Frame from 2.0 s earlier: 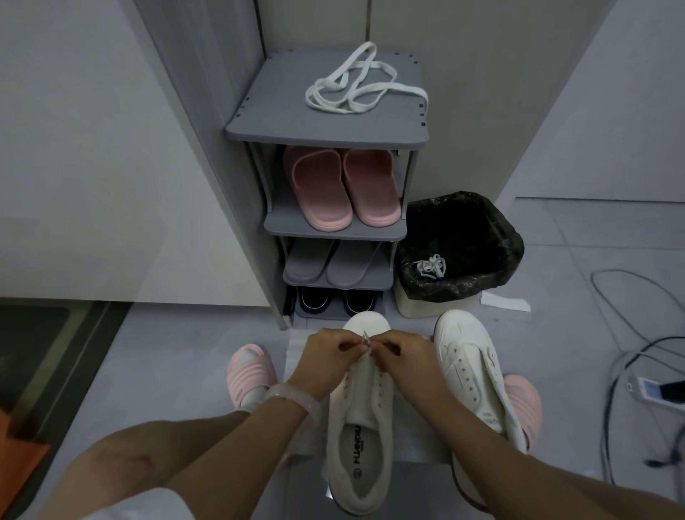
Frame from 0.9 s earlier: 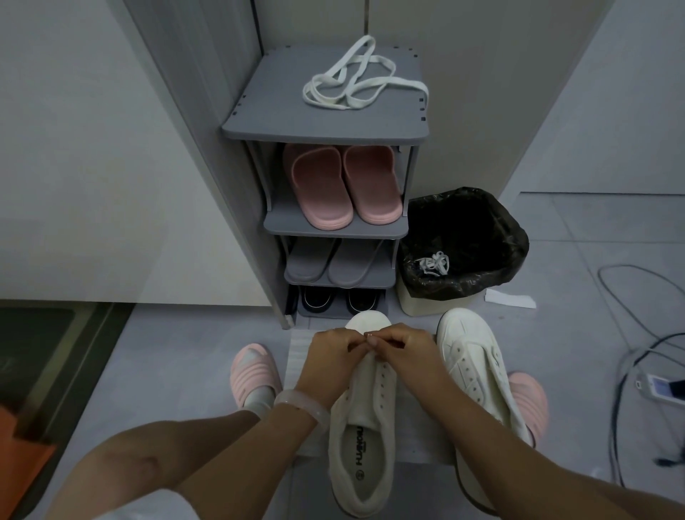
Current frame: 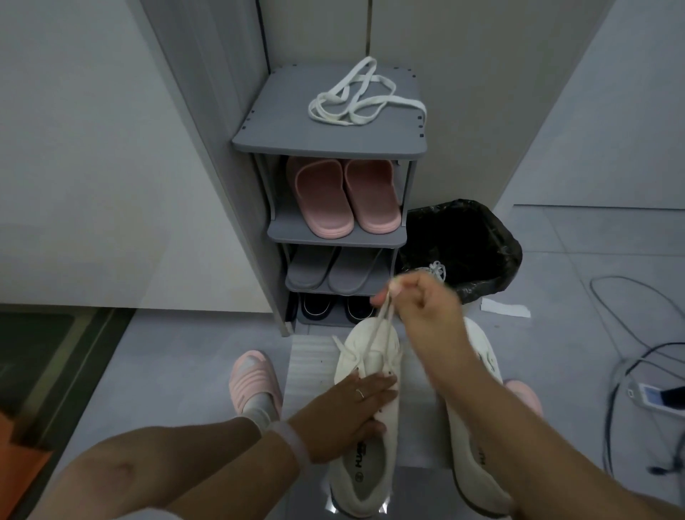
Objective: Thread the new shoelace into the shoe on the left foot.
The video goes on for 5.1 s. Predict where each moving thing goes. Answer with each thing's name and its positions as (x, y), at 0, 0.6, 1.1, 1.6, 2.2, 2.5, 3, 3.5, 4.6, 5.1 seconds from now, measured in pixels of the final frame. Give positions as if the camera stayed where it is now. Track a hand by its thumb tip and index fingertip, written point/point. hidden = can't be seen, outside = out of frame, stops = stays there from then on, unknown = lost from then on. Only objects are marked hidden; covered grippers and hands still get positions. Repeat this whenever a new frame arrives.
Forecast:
white canvas sneaker: (365, 418) (366, 409) (370, 408) (368, 411) (370, 422) (377, 418) (369, 433) (371, 424) (372, 420) (371, 415)
white flat shoelace: (377, 332) (366, 347) (388, 350) (385, 357) (400, 335) (474, 273) (428, 333) (394, 334) (391, 377) (385, 368)
left hand: (385, 419)/(397, 380) (346, 340)/(346, 348) (364, 318)/(373, 331) (418, 262)/(434, 293) (390, 447)/(403, 418) (410, 431)/(420, 401) (397, 357)/(381, 367) (358, 335)/(357, 332) (343, 339)/(354, 339) (370, 361)/(381, 334)
right hand: (391, 284)/(380, 288) (382, 334)/(377, 345) (372, 376)/(370, 378) (368, 374)/(360, 379) (425, 279)/(412, 286) outside (463, 210)/(450, 216) (401, 341)/(404, 361) (385, 488)/(369, 471) (375, 370)/(395, 363)

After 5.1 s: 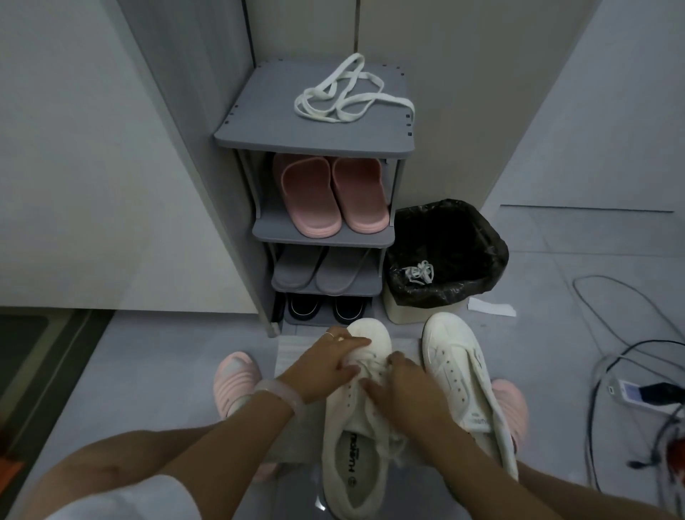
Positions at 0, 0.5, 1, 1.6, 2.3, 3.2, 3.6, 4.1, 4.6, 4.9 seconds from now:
white flat shoelace: (372, 370) (372, 366) (371, 366) (400, 396) (388, 370) (363, 364) (346, 377) (355, 369) (355, 362) (360, 366)
left hand: (357, 362)/(369, 335) (345, 355)/(376, 341) (360, 350)/(383, 351) (360, 383)/(375, 366) (367, 358)/(369, 358) (225, 224)/(235, 210) (322, 291)/(339, 312) (376, 331)/(385, 343) (318, 356)/(323, 372) (295, 262)/(307, 256)
right hand: (362, 372)/(383, 364) (364, 370)/(384, 366) (359, 381)/(363, 396) (399, 317)/(393, 334) (378, 382)/(385, 409) (435, 272)/(434, 262) (384, 299)/(373, 308) (388, 326)/(373, 334) (480, 265)/(463, 268) (569, 222)/(553, 208)

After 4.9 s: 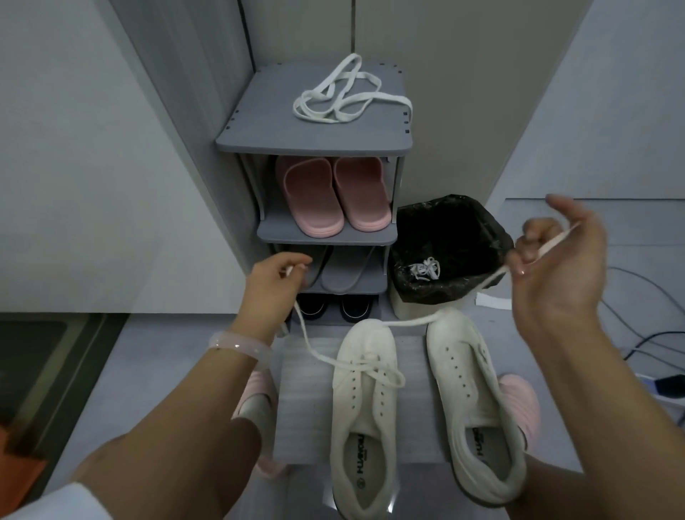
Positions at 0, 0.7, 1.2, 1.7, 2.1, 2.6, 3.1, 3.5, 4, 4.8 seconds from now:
white flat shoelace: (364, 362) (382, 337) (380, 347) (380, 341) (379, 341) (379, 348) (343, 363) (372, 366) (364, 362) (354, 363)
left hand: (298, 262)/(310, 256) (371, 364)/(375, 368) (364, 373)/(384, 371) (380, 372)/(387, 366) (380, 372)/(388, 367) (363, 367)/(370, 370) (298, 312)/(300, 296) (370, 362)/(372, 352) (332, 330)/(340, 322) (311, 317)/(318, 311)
right hand: (568, 213)/(551, 200) (404, 366)/(386, 346) (403, 365)/(398, 367) (392, 364)/(391, 360) (392, 365)/(391, 369) (364, 382)/(371, 361) (367, 387)/(371, 361) (368, 383)/(372, 359) (370, 387)/(374, 362) (372, 386)/(378, 363)

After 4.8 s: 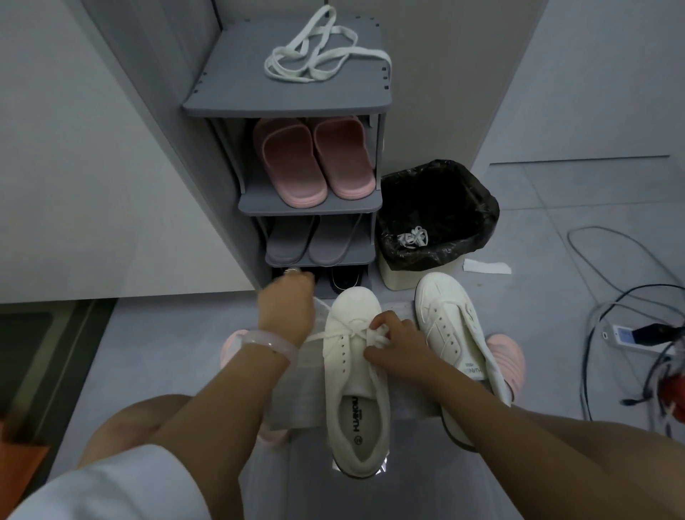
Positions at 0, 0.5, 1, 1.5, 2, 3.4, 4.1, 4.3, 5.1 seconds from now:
white flat shoelace: (345, 329) (366, 336) (367, 334) (358, 329) (367, 328) (354, 328) (345, 330) (345, 327) (331, 325)
left hand: (299, 287)/(306, 281) (354, 323)/(359, 319) (352, 321)/(358, 317) (345, 318)/(349, 307) (348, 323)/(352, 322) (348, 337)/(341, 335) (317, 313)/(314, 323) (346, 310)/(339, 324) (337, 306)/(341, 272)
right hand: (363, 350)/(368, 328) (362, 347)/(367, 324) (364, 348)/(367, 326) (366, 352)/(369, 319) (361, 352)/(375, 304) (362, 321)/(360, 318) (357, 348)/(360, 308) (346, 345)/(343, 313) (348, 318)/(345, 316)

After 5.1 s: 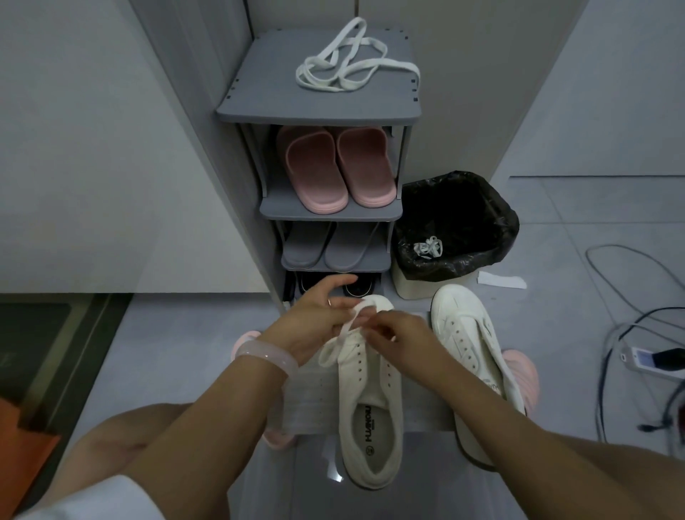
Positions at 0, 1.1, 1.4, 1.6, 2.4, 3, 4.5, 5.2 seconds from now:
white flat shoelace: (348, 332) (361, 330) (343, 344) (336, 352) (349, 348) (354, 345) (366, 340) (368, 336)
left hand: (356, 314)/(361, 280) (361, 331)/(369, 273) (345, 321)/(355, 303) (370, 312)/(373, 318) (342, 355)/(335, 362) (353, 337)/(346, 353) (352, 342)/(352, 341) (369, 351)/(353, 338)
right hand: (366, 326)/(362, 324) (374, 291)/(355, 308) (362, 307)/(354, 306) (359, 311)/(359, 307) (374, 350)/(356, 344) (376, 353)/(358, 338) (367, 346)/(357, 338) (387, 331)/(382, 334)

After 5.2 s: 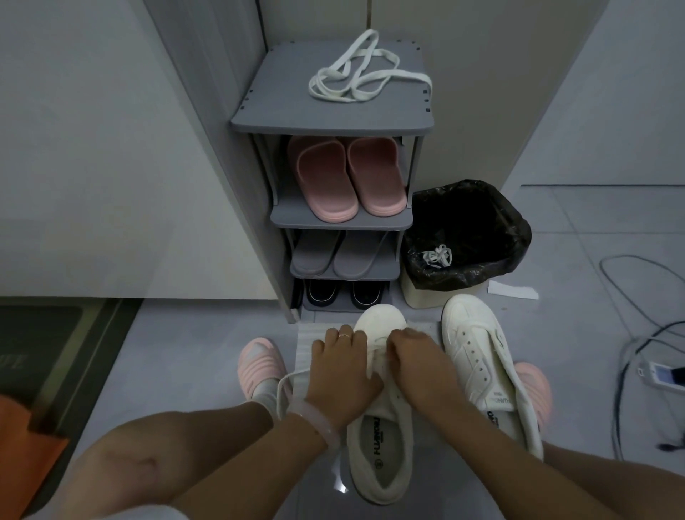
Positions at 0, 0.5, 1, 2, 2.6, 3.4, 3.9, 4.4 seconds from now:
white flat shoelace: (377, 346) (379, 350) (381, 350) (401, 340) (383, 348) stops
left hand: (378, 362)/(362, 348) (375, 365)/(366, 360) (370, 369)/(370, 369) (368, 368)/(369, 362) (370, 366)/(370, 359) (369, 347)/(364, 347) (362, 346)/(360, 349) (365, 352)/(364, 350)
right hand: (397, 341)/(391, 345) (389, 346)/(384, 325) (400, 342)/(404, 341) (467, 307)/(465, 301) (394, 338)/(393, 330) (390, 343)/(388, 337) (395, 351)/(399, 355) (395, 352)/(398, 352)

